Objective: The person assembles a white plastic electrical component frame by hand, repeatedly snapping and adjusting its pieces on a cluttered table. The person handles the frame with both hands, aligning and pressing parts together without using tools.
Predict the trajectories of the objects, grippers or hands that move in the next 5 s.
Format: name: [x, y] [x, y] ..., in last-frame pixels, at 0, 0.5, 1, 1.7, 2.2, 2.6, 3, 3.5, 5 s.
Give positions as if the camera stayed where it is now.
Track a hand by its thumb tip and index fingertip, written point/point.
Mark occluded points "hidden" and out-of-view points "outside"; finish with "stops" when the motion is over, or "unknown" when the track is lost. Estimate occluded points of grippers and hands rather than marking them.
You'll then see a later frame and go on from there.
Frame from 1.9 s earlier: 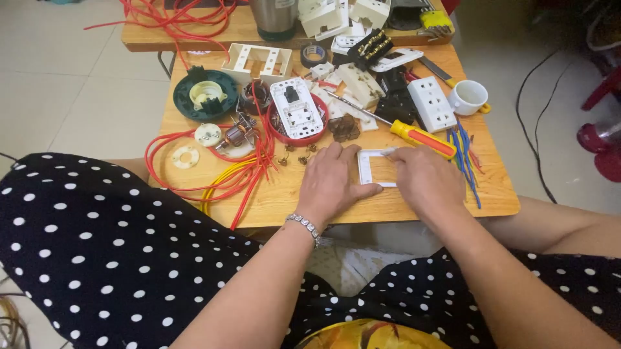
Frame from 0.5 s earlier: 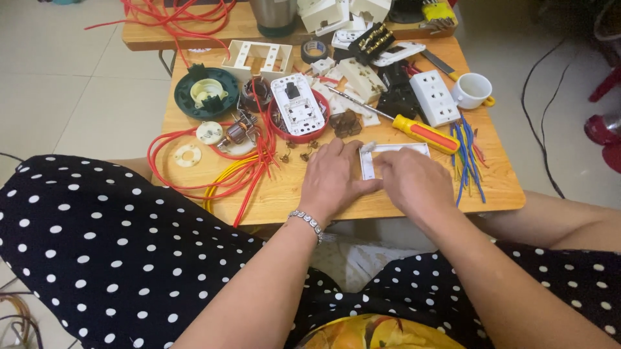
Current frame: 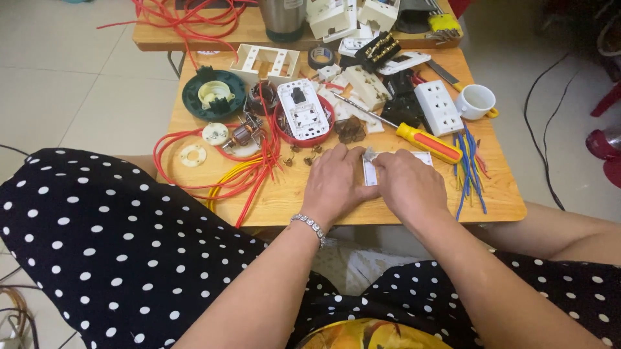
small gray wad: [370, 154] [371, 161] [376, 155] [375, 163] [374, 159] [372, 159] [372, 167] [369, 159] hidden

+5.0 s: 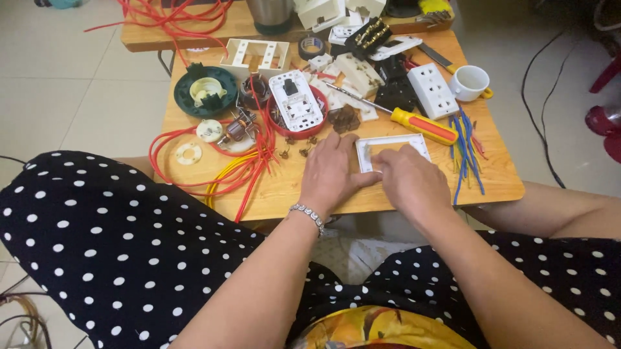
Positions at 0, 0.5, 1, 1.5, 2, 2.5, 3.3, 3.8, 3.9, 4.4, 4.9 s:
small gray wad: hidden [363, 146] [364, 146] [361, 156] [361, 153] hidden hidden [361, 159] [358, 152] stops
right hand: [385, 166]/[377, 165] [379, 160]/[371, 158] [371, 164]/[370, 155] [374, 168]/[368, 168] [377, 164]/[368, 165] [380, 167]/[371, 168] [379, 161]/[370, 162] [380, 167]/[370, 169] [377, 162]/[367, 163] [379, 166]/[369, 167] [382, 159]/[362, 152]

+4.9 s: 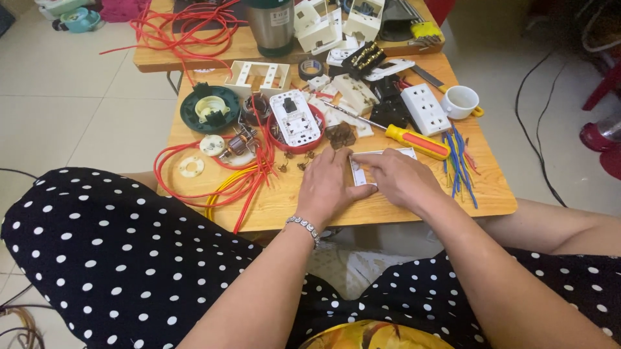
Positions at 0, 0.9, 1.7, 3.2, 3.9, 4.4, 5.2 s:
right hand: [377, 168]/[358, 160] [371, 164]/[360, 152] [354, 185]/[354, 166] [375, 164]/[364, 151] [376, 177]/[364, 177] [387, 175]/[371, 172] [414, 160]/[396, 156]

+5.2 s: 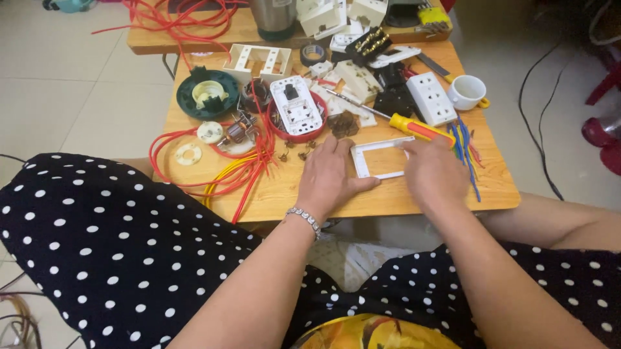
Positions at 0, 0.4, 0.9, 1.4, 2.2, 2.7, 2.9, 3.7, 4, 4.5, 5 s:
right hand: [419, 156]/[400, 152] [418, 157]/[399, 153] [415, 157]/[400, 150] [417, 158]/[397, 150] [408, 162]/[394, 147] [410, 156]/[399, 142] [414, 160]/[395, 150] [412, 162]/[394, 147] [417, 162]/[399, 149] [410, 161]/[391, 149] [385, 176]/[381, 151]

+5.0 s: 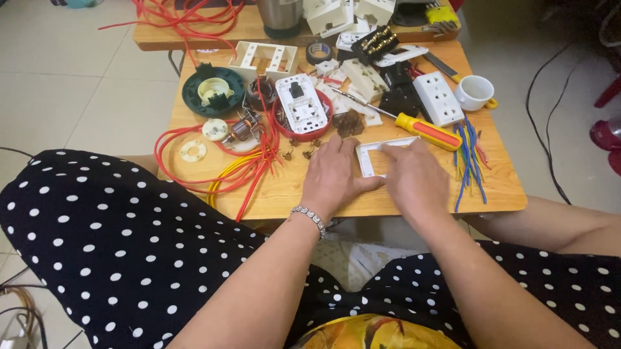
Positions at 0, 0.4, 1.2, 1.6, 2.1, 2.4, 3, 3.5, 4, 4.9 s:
right hand: [389, 176]/[385, 151] [379, 180]/[375, 152] [395, 160]/[376, 148] [388, 163]/[370, 152] [395, 162]/[376, 151] [397, 163]/[377, 151] [381, 170]/[366, 154] [383, 168]/[368, 155] [383, 163]/[367, 151] [379, 164]/[363, 155]

